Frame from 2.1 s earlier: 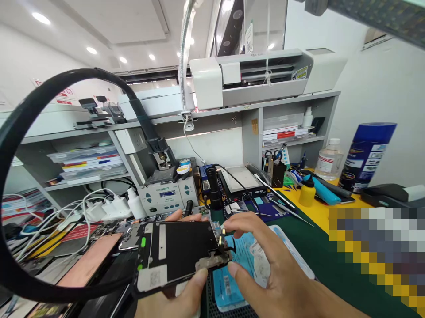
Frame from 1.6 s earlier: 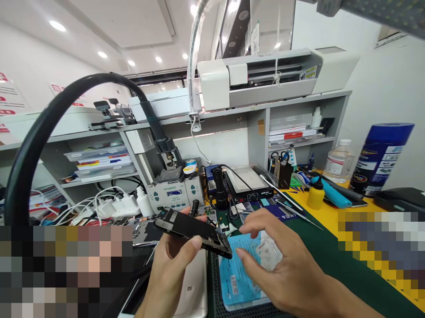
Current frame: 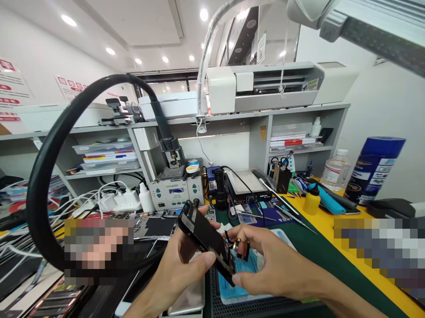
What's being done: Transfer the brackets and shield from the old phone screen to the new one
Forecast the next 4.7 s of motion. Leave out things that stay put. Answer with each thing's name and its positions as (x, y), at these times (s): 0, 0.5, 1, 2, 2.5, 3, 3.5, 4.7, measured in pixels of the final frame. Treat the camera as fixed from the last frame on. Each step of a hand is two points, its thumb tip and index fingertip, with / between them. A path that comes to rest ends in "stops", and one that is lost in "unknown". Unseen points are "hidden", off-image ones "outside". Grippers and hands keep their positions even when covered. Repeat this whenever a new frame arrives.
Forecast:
black phone screen with green stickers: (205, 245) (203, 239) (202, 231) (200, 232) (197, 230) (192, 223) (197, 232) (198, 238)
dark screen shield panel with flex cables: (210, 237) (207, 232) (204, 217) (211, 207) (215, 204) (217, 200) (214, 202) (204, 212)
left hand: (213, 247)/(203, 206) (206, 234)/(207, 215) (205, 222)/(204, 212) (198, 225)/(197, 213) (197, 225)/(194, 212) (189, 216)/(187, 209) (200, 230)/(195, 217) (213, 244)/(202, 225)
right hand: (240, 281)/(238, 255) (240, 259)/(244, 246) (237, 235)/(237, 243) (235, 234)/(237, 246) (235, 231)/(240, 247) (238, 230)/(241, 243) (240, 225)/(239, 231) (238, 232)/(236, 242)

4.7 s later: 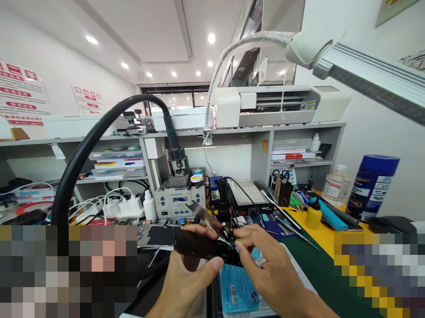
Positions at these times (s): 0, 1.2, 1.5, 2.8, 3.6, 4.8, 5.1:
black phone screen with green stickers: (205, 247) (211, 247) (214, 243) (203, 294) (212, 295) (212, 301) (213, 302)
dark screen shield panel with flex cables: (210, 222) (230, 224) (222, 220) (210, 257) (220, 259) (218, 264) (219, 265)
left hand: (219, 254)/(208, 235) (218, 250)/(207, 230) (226, 247)/(203, 220) (202, 257)/(200, 249) (211, 257)/(208, 246) (210, 254)/(210, 246) (207, 254)/(206, 247)
right hand: (242, 243)/(240, 253) (253, 236)/(247, 239) (253, 237)/(247, 241) (265, 278)/(258, 262) (260, 288)/(249, 273) (252, 284)/(241, 283) (254, 284)/(240, 280)

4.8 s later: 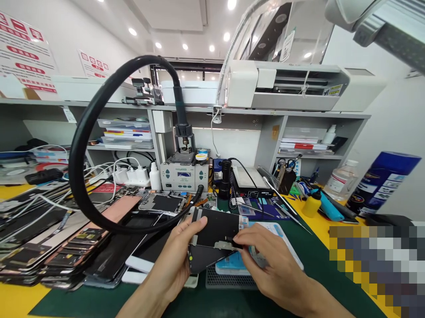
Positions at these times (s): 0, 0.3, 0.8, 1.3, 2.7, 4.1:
black phone screen with green stickers: (207, 256) (208, 257) (209, 259) (208, 258) (208, 258) (209, 238)
dark screen shield panel with flex cables: (216, 229) (216, 230) (216, 231) (215, 230) (218, 231) (239, 236)
left hand: (209, 220)/(209, 215) (206, 220)/(206, 215) (204, 217)/(207, 214) (204, 218)/(207, 214) (207, 221)/(207, 218) (215, 194)/(221, 213)
right hand: (244, 248)/(235, 245) (246, 249)/(234, 243) (245, 246)/(235, 238) (245, 239)/(241, 224) (250, 222)/(248, 213) (271, 227)/(263, 213)

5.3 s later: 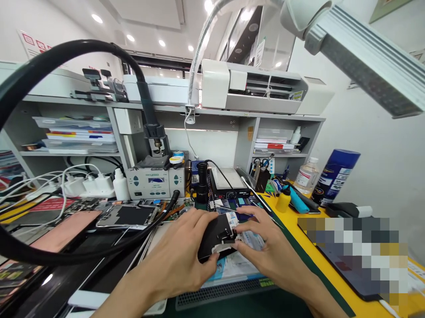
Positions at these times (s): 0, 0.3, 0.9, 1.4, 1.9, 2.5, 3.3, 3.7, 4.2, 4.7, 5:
black phone screen with green stickers: (207, 256) (208, 255) (207, 256) (208, 258) (209, 257) (209, 258) (216, 252) (216, 254) stops
right hand: (240, 240)/(237, 235) (239, 237)/(230, 237) (239, 237)/(230, 237) (234, 237)/(230, 240) (237, 239)/(226, 225) (238, 246)/(227, 243) (237, 239)/(231, 242) (235, 239)/(228, 240) (235, 243)/(225, 241) (237, 239)/(227, 234) (238, 238)/(229, 236)

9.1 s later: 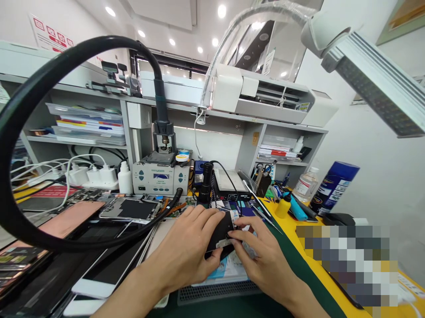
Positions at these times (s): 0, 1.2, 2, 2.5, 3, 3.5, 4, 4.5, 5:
black phone screen with green stickers: (218, 253) (219, 253) (222, 251) (221, 253) (213, 263) (215, 259) (214, 264) (219, 255) (219, 253)
right hand: (239, 240)/(229, 234) (241, 237)/(236, 241) (237, 238)/(234, 244) (235, 239)/(229, 237) (234, 239)/(226, 235) (233, 238)/(230, 242) (233, 240)/(225, 236) (232, 237)/(228, 238) (239, 232)/(235, 219)

